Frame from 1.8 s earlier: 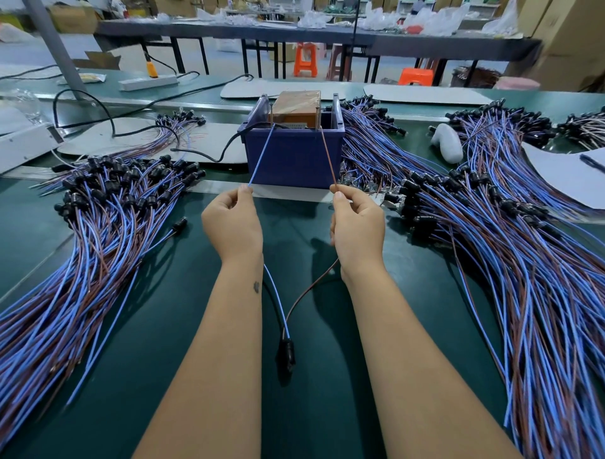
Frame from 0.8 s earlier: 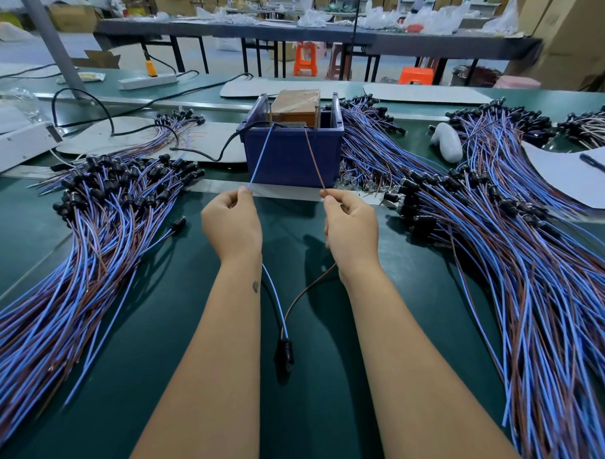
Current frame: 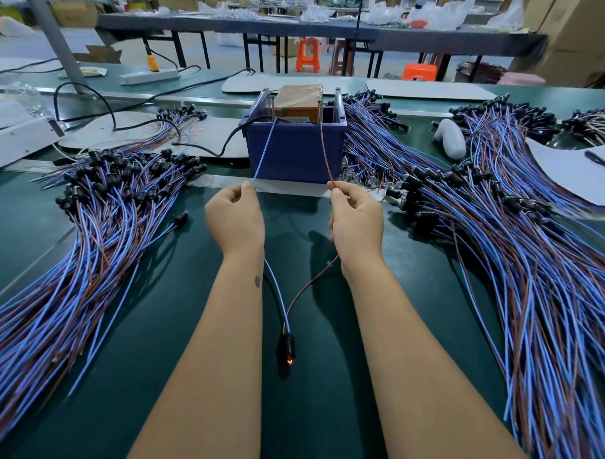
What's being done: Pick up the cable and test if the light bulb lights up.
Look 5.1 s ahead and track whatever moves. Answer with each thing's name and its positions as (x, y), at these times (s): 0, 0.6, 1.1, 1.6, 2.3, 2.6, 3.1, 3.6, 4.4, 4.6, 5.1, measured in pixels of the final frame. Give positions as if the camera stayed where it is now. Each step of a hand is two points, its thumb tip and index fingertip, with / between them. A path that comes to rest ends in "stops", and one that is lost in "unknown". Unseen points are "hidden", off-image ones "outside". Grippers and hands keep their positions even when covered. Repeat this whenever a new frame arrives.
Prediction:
blue and brown cable with bulb: (269, 270) (296, 261) (270, 249) (391, 239) hidden hidden hidden hidden hidden hidden hidden
blue and brown cable with bulb: (130, 283) (130, 283) (130, 283) (130, 283) (130, 283) (130, 283) (128, 287) (238, 251) (318, 242) (314, 244) (330, 248)
left hand: (246, 180)/(258, 193) (307, 191)/(329, 202) (252, 205)/(250, 192) (360, 236)/(378, 236) (318, 237)/(338, 227) (207, 241)/(203, 221) (202, 229)/(202, 224) (328, 199)/(344, 230) (298, 202)/(313, 205) (306, 210)/(317, 209) (281, 207)/(293, 199)
right hand: (336, 191)/(325, 185) (311, 197)/(310, 192) (260, 278)/(246, 214) (416, 185)/(399, 197) (386, 210)/(407, 172) (263, 243)/(272, 214) (278, 235)/(269, 235) (322, 209)/(308, 214) (309, 223)/(303, 221) (307, 219)/(300, 224) (337, 212)/(329, 207)

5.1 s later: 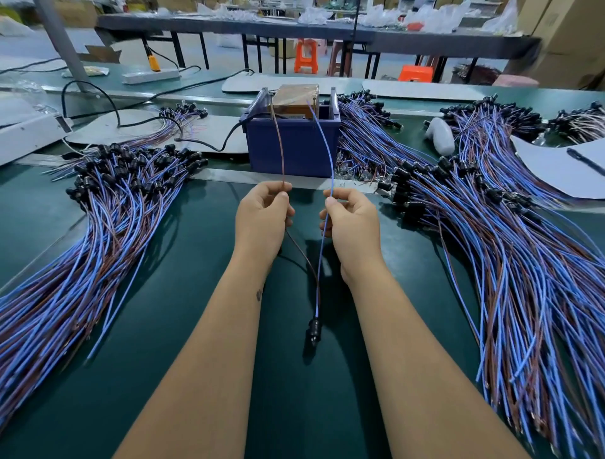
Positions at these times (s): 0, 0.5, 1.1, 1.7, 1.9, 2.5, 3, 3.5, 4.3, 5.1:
blue and brown cable with bulb: (323, 232) (323, 230) (321, 229) (320, 231) (326, 229) (299, 228) (357, 210) (361, 245) hidden hidden
left hand: (279, 195)/(290, 188) (277, 199)/(289, 193) (268, 198)/(281, 188) (267, 198)/(278, 188) (268, 199)/(279, 191) (285, 189)/(291, 196) (329, 230)/(331, 228) (339, 248)/(355, 246) (340, 234)/(353, 240) (198, 221)/(169, 209)
right hand: (330, 201)/(323, 195) (330, 204)/(324, 197) (329, 208)/(321, 194) (327, 209)/(318, 194) (336, 202)/(331, 186) (307, 215)/(288, 201) (376, 185)/(354, 189) (354, 197)/(346, 215) (425, 193)/(436, 180) (316, 224)/(304, 231)

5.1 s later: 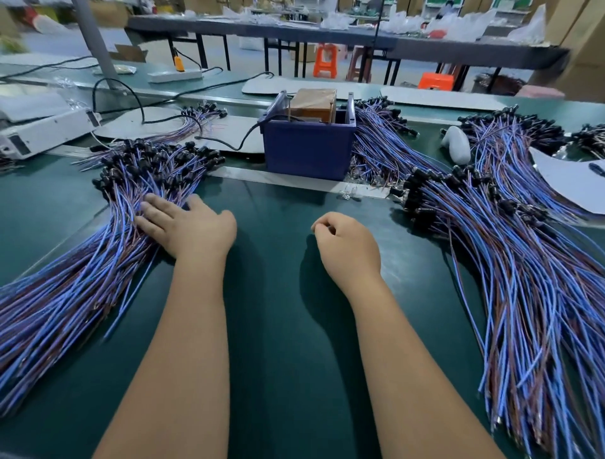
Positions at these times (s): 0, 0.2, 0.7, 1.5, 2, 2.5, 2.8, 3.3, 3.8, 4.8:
blue and brown cable with bulb: hidden hidden (172, 239) (204, 227) (347, 233) (348, 241) (337, 238) (350, 244) (348, 240) (321, 241)
left hand: (212, 217)/(185, 203) (215, 217)/(218, 200) (262, 212)/(260, 177) (280, 171)/(296, 171) (376, 252)/(346, 284) (312, 203)/(325, 212) (316, 204)/(332, 213) (281, 201)/(300, 202) (265, 194)/(279, 189) (298, 194)/(310, 191)
right hand: (325, 225)/(313, 232) (323, 225)/(311, 231) (322, 224)/(310, 231) (333, 198)/(316, 201) (331, 204)/(332, 195) (334, 208)/(331, 197) (330, 208)/(329, 199) (358, 208)/(352, 189) (361, 202)/(355, 188) (329, 201)/(322, 201)

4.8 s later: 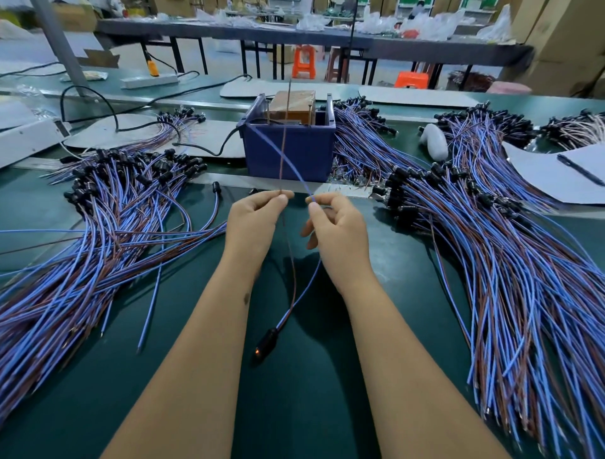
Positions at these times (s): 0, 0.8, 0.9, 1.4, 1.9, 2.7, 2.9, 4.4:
blue and brown cable with bulb: (307, 244) (329, 211) (345, 219) (393, 268) hidden hidden hidden hidden
blue and brown cable with bulb: hidden hidden hidden hidden hidden (166, 258) (172, 257) (271, 205)
left hand: (282, 198)/(294, 194) (312, 225)/(319, 219) (333, 247)/(343, 239) (350, 257)/(365, 256) (349, 252)/(365, 254) (248, 219)/(239, 201) (260, 206)/(261, 206) (327, 258)/(324, 255)
right hand: (313, 204)/(305, 204) (343, 193)/(327, 188) (354, 195)/(333, 194) (377, 194)/(366, 215) (476, 217)/(486, 214) (314, 223)/(308, 224) (314, 219)/(306, 219) (324, 203)/(320, 202)

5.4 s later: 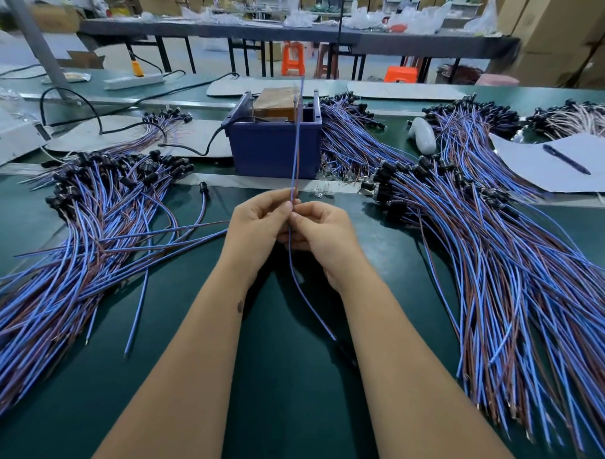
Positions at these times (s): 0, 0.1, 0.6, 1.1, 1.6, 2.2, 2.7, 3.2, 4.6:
blue and brown cable with bulb: (290, 227) (291, 229) (260, 242) (257, 243) (244, 240) (243, 243) (240, 241) (244, 240) (295, 189)
left hand: (287, 205)/(297, 192) (288, 208)/(299, 202) (252, 202)/(263, 204) (246, 199)/(257, 202) (234, 199)/(245, 202) (234, 199)/(245, 199) (228, 197)/(238, 195) (233, 196)/(242, 193) (276, 193)/(276, 194)
right hand: (288, 215)/(284, 214) (288, 215)/(284, 216) (311, 206)/(308, 210) (309, 208)/(304, 211) (311, 206)/(306, 209) (310, 206)/(304, 209) (310, 205)/(305, 209) (311, 204)/(305, 208) (314, 186)/(301, 177)

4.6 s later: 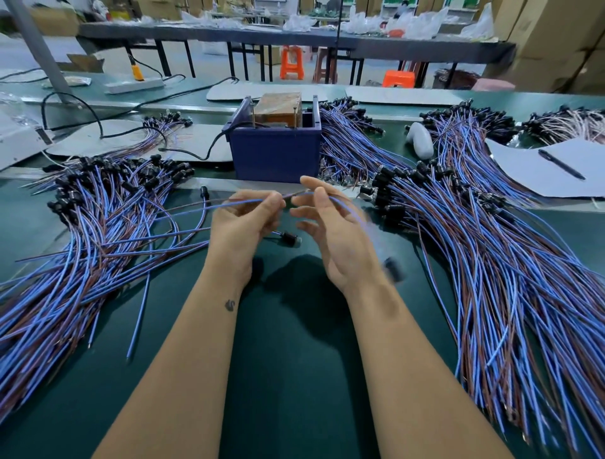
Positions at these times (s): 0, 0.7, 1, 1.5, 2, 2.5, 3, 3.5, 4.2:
blue and brown cable with bulb: (295, 194) (452, 261) hidden hidden hidden hidden hidden hidden hidden
blue and brown cable with bulb: (165, 236) (165, 236) (165, 236) (173, 236) (191, 201) (286, 218) (303, 230) (304, 233) (318, 236)
left hand: (276, 197)/(276, 199) (357, 260)/(370, 257) (345, 248)/(358, 247) (262, 222)/(278, 221) (215, 203)/(235, 202) (288, 219)/(303, 230) (299, 219)/(308, 233) (278, 206)/(287, 207) (259, 202)/(272, 194)
right hand: (314, 191)/(301, 182) (425, 188)/(425, 212) (451, 202)/(464, 193) (285, 226)/(290, 221) (275, 254)/(277, 255) (316, 201)/(312, 206) (304, 214)/(299, 217) (305, 219)/(301, 222) (324, 220)/(317, 217)

